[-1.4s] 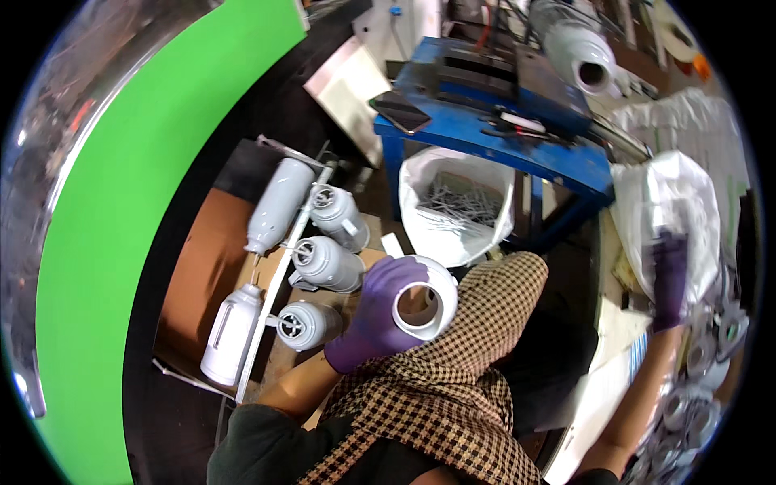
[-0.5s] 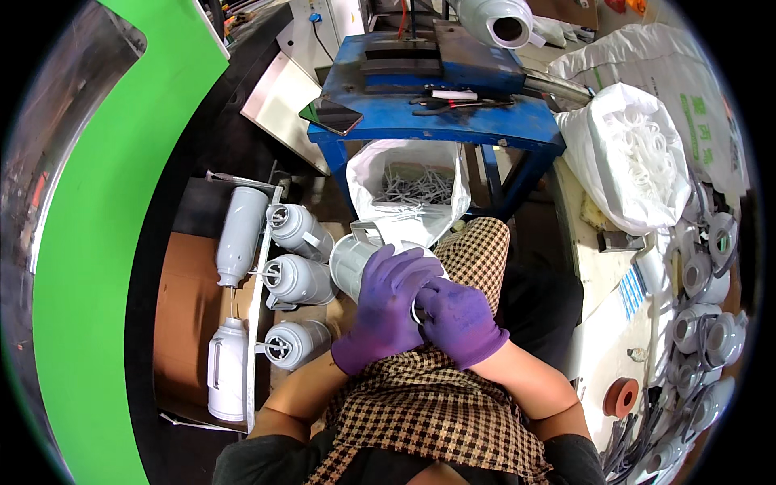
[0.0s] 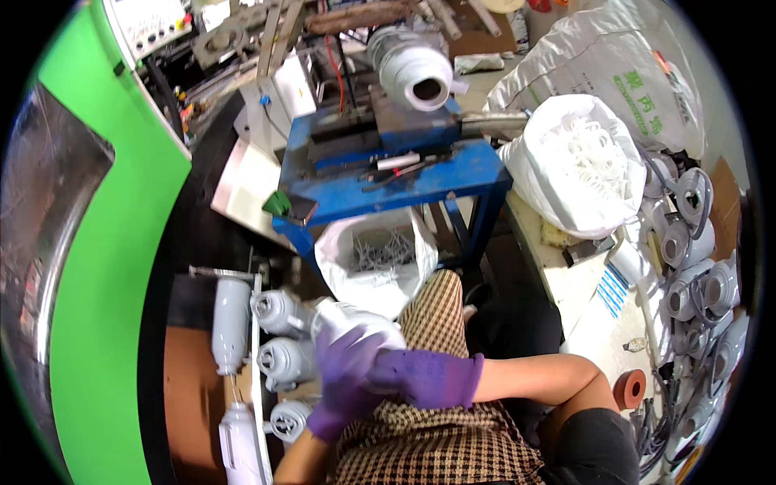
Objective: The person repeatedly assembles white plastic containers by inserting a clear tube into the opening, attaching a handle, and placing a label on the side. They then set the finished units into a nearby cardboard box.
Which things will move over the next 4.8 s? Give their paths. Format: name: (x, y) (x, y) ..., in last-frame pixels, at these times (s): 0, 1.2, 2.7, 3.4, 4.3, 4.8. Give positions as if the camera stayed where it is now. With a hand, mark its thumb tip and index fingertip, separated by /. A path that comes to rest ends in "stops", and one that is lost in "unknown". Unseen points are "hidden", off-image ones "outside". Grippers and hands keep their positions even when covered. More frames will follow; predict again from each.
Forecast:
white plastic flask shell: (358, 333) (435, 68) (421, 72) stops
white plastic flask shell: (412, 69) (579, 371) (478, 350) (493, 355) (486, 371) (478, 391)
grey curved plastic handle: hidden hidden (662, 451) (505, 186) (549, 220) (587, 348)
left hand: (382, 374)/(357, 333) (399, 70)/(432, 84) (481, 239)/(494, 249) (441, 231)/(460, 258) (496, 297)/(498, 278) (479, 343)/(471, 331)
right hand: (400, 392)/(374, 384) (585, 367)/(595, 351) (665, 447)/(686, 436) (565, 231)/(536, 216) (543, 289)/(490, 236) (540, 285)/(479, 223)

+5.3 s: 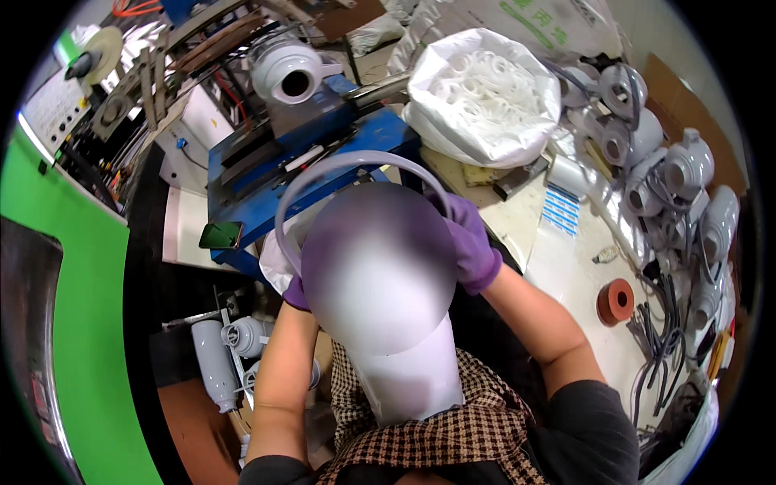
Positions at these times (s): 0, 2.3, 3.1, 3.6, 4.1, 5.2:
white plastic flask shell: (216, 363) (210, 366) (210, 394) (204, 358) (331, 311) (308, 285)
left hand: (320, 218)/(368, 213) (228, 393)/(230, 393) (210, 398)/(191, 397) (246, 348)/(220, 333) (379, 334)/(366, 312) (362, 302)/(342, 285)
right hand: (416, 215)/(395, 205) (627, 239)/(625, 222) (504, 285)/(490, 277) (365, 373)/(346, 363) (385, 361)/(366, 336) (369, 338)/(348, 312)

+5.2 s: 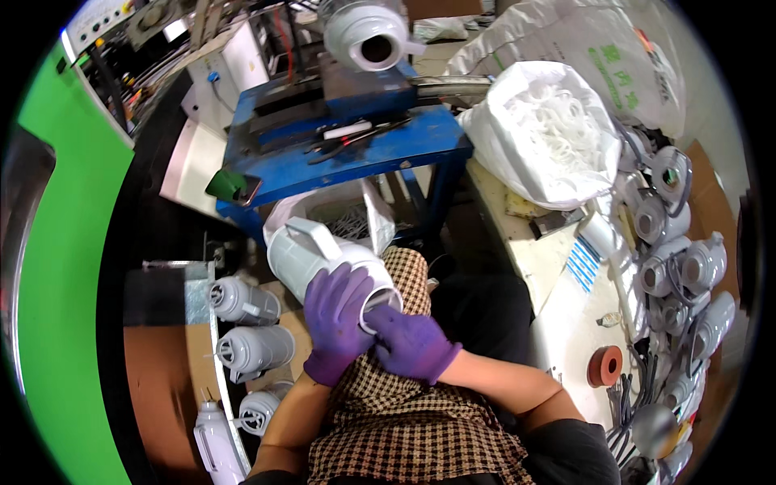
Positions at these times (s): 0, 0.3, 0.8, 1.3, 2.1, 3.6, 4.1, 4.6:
white plastic flask shell: (330, 273) (325, 257) (306, 290) (309, 341) (296, 343) (412, 299) (407, 299) (408, 304)
translucent plastic ring: hidden hidden hidden (393, 350) (353, 345) hidden hidden hidden
small barcode label: hidden hidden hidden hidden hidden hidden (559, 330) (442, 249)
left hand: (379, 305)/(365, 282) (336, 269)/(305, 240) (326, 326)/(273, 286) (338, 349)/(296, 313) (370, 354)/(354, 313) (384, 427)/(413, 422) (376, 393)/(411, 405) (382, 384)/(416, 402)
right hand: (376, 343)/(362, 312) (409, 287)/(400, 249) (553, 135)/(557, 132) (409, 343)/(405, 328) (376, 362)/(364, 359) (550, 312)/(556, 304) (551, 329)/(558, 325) (453, 235)/(453, 240)

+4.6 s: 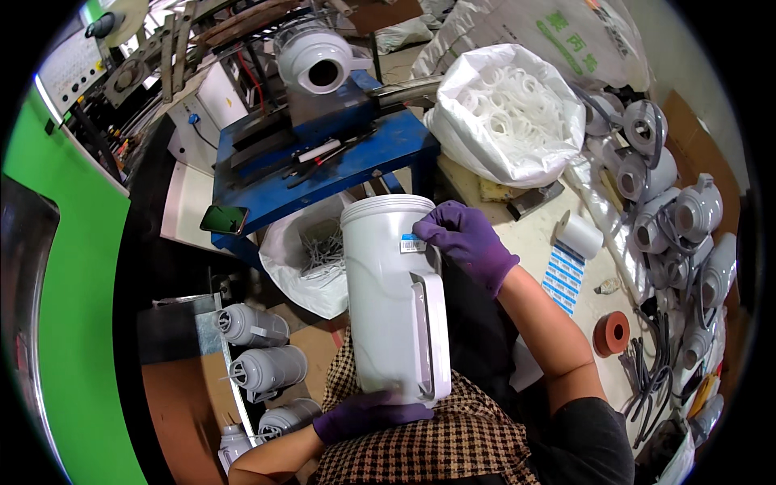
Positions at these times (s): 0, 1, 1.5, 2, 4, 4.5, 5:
white plastic flask shell: (314, 59) (333, 62) (520, 328) (486, 304) (391, 346) (402, 332) (413, 331)
white plastic flask shell: (394, 301) (237, 235) (325, 57) (320, 61) stops
grey curved plastic handle: hidden hidden hidden hidden (510, 417) (380, 118) (403, 130)
small barcode label: (412, 244) (205, 175) hidden hidden hidden hidden hidden
left hand: (386, 383)/(421, 397) (232, 342)/(218, 313) (348, 107)/(343, 61) (484, 171)/(492, 153) (426, 332)/(421, 314) (306, 184)/(376, 200) (323, 185)/(409, 204)
right hand: (420, 229)/(422, 234) (351, 121)/(363, 100) (628, 266)/(598, 236) (503, 212)/(492, 169) (444, 250)/(392, 197) (482, 193)/(439, 183) (459, 226)/(425, 202)

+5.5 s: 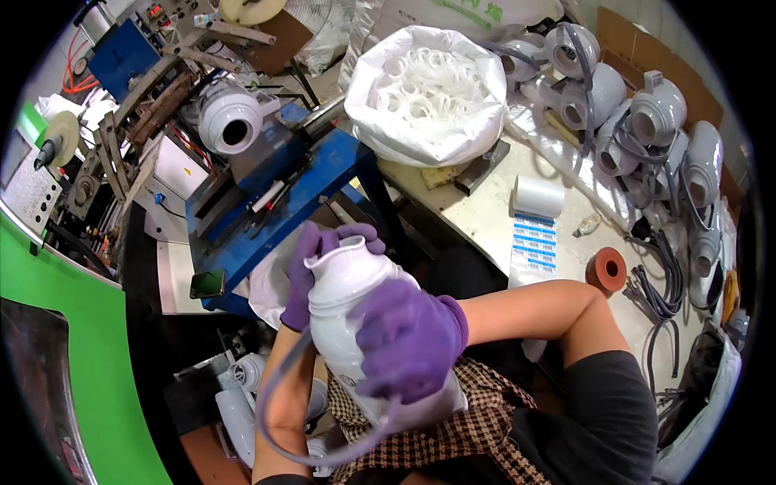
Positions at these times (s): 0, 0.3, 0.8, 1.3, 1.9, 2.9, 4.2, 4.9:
white plastic flask shell: (370, 333) (399, 331) (621, 33) (615, 56) stops
white plastic flask shell: (249, 372) (249, 372) (249, 372) (249, 372) (249, 372) (264, 363) (282, 326) (291, 304)
grey curved plastic handle: (297, 458) (351, 165) (671, 116) (613, 80) stops
roll of blue barcode labels: (533, 240) (533, 240) (533, 240) (531, 240) (538, 218) (559, 223) (517, 216) (517, 216)
left hand: (306, 226)/(338, 244) (330, 223)/(372, 213) (293, 298)/(297, 286) (504, 313)/(505, 276) (526, 322)/(525, 289) (258, 358)/(250, 363) (361, 341)/(346, 318) (295, 311)/(267, 287)
right hand: (368, 349)/(347, 332) (398, 200)/(363, 201) (652, 101)/(638, 88) (569, 160)/(562, 159) (526, 200)/(525, 176) (544, 190)/(540, 165) (372, 359)/(355, 349) (380, 358)/(356, 334)

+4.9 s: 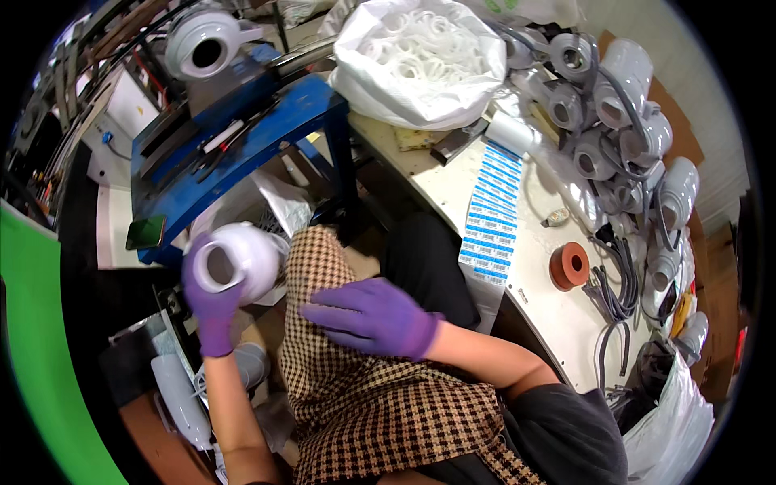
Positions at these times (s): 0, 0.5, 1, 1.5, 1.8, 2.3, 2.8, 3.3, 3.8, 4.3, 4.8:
white plastic flask shell: (204, 44) (204, 44) (204, 44) (204, 44) (204, 44) (204, 44) (299, 136) (402, 325) (333, 290) (232, 381) (226, 363)
white plastic flask shell: (240, 262) (271, 265) (322, 263) (331, 264) (324, 268) (261, 303) (165, 248) (195, 48) (201, 54) stops
small barcode label: hidden hidden (493, 261) (353, 195) (317, 207) (222, 253) hidden hidden hidden hidden hidden
left hand: (242, 271)/(212, 240) (308, 329)/(285, 303) (353, 361)/(384, 365) (373, 374)/(395, 361) (377, 384)/(399, 369) (288, 398)/(249, 359) (193, 333)/(148, 313) (234, 69)/(232, 58) (296, 130)/(308, 68) (321, 381)/(294, 329) (323, 378)/(307, 332)
right hand: (339, 330)/(316, 302) (489, 286)/(506, 247) (499, 275)/(509, 263) (367, 194)/(370, 128) (320, 204)/(321, 134) (232, 181)/(237, 115) (395, 218)/(406, 185) (518, 296)/(487, 271) (400, 311)/(404, 283) (334, 380)/(310, 357) (339, 372)/(315, 371)

